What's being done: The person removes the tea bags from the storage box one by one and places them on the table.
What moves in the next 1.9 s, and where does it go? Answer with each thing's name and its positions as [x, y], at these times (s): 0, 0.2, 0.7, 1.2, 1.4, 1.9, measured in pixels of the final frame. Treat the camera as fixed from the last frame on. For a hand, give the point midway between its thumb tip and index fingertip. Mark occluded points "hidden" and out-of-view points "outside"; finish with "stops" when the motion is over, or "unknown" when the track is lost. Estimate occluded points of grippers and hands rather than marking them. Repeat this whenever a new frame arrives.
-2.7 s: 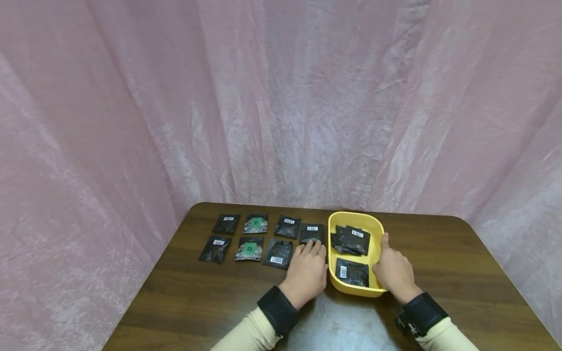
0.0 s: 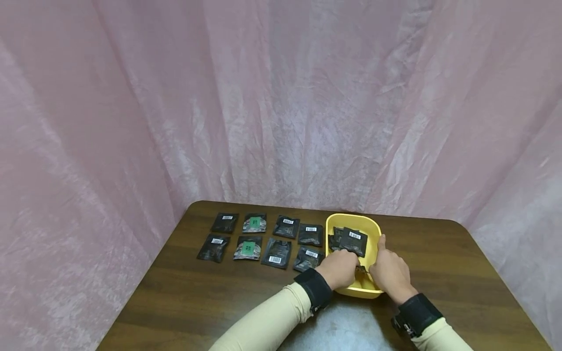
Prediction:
black tea bag with barcode: [360, 269] [360, 270] [356, 267] [354, 266] [350, 260] [309, 244]
left hand: [348, 273] [349, 271] [356, 268] [357, 268] [350, 260] [310, 246]

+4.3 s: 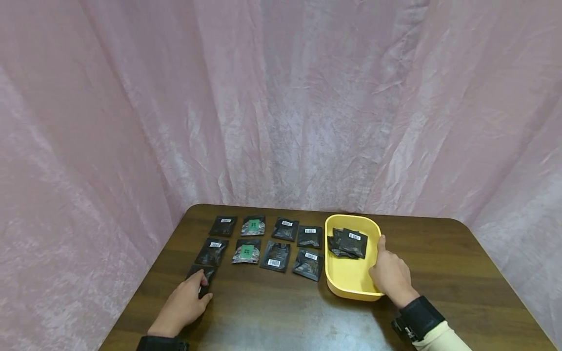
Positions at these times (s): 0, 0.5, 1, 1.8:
left hand: [208, 289] [207, 283] [230, 270] [320, 257]

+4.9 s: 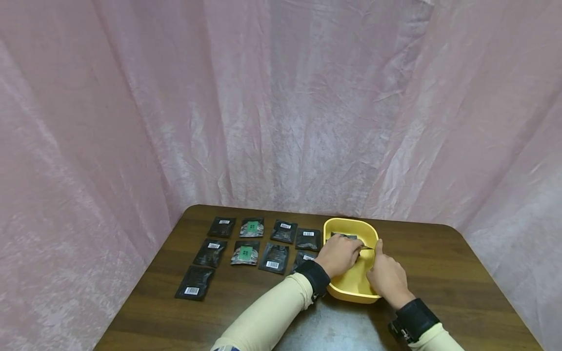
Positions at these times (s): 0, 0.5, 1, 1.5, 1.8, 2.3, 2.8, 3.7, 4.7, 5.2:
black tea bag with barcode: [364, 248] [351, 243] [320, 243] [279, 249] [257, 258] [239, 281] [235, 282] [236, 280] [233, 286] [233, 286]
left hand: [358, 248] [348, 242] [317, 243] [275, 253] [252, 262] [238, 282] [242, 292] [246, 285] [305, 255] [344, 256]

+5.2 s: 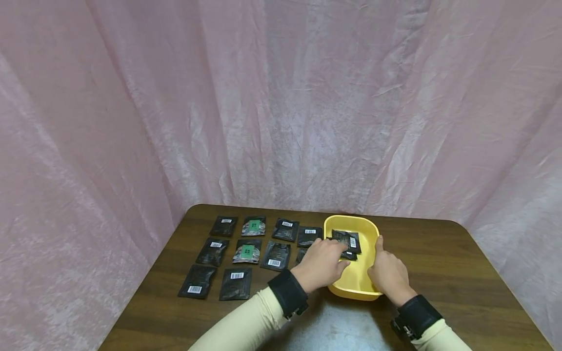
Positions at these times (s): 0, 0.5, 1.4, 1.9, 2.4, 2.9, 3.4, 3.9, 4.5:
black tea bag with barcode: [348, 241] [348, 241] [353, 241] [354, 241] [356, 238] [357, 235] [357, 233] [352, 231] [316, 235]
left hand: [344, 254] [345, 252] [348, 249] [345, 248] [344, 244] [347, 242] [348, 237] [344, 232] [311, 235]

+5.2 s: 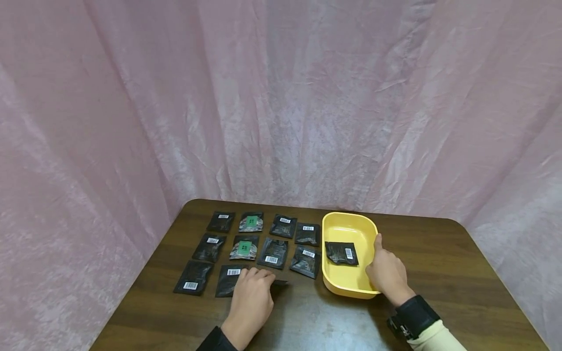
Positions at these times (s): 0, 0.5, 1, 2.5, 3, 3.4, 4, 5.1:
black tea bag with barcode: [342, 253] [342, 253] [342, 253] [342, 253] [342, 253] [342, 253] [349, 254] [348, 243]

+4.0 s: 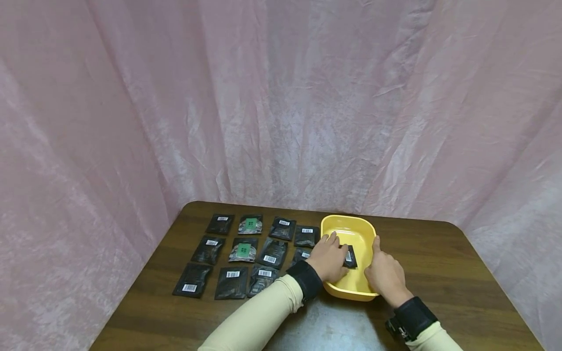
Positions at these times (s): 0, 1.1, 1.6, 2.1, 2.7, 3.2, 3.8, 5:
black tea bag with barcode: [349, 256] [348, 245] [348, 244] [347, 238] [330, 229] [292, 262] [307, 293] [306, 287]
left hand: [346, 258] [342, 250] [343, 250] [342, 241] [322, 232] [290, 262] [298, 300] [307, 290]

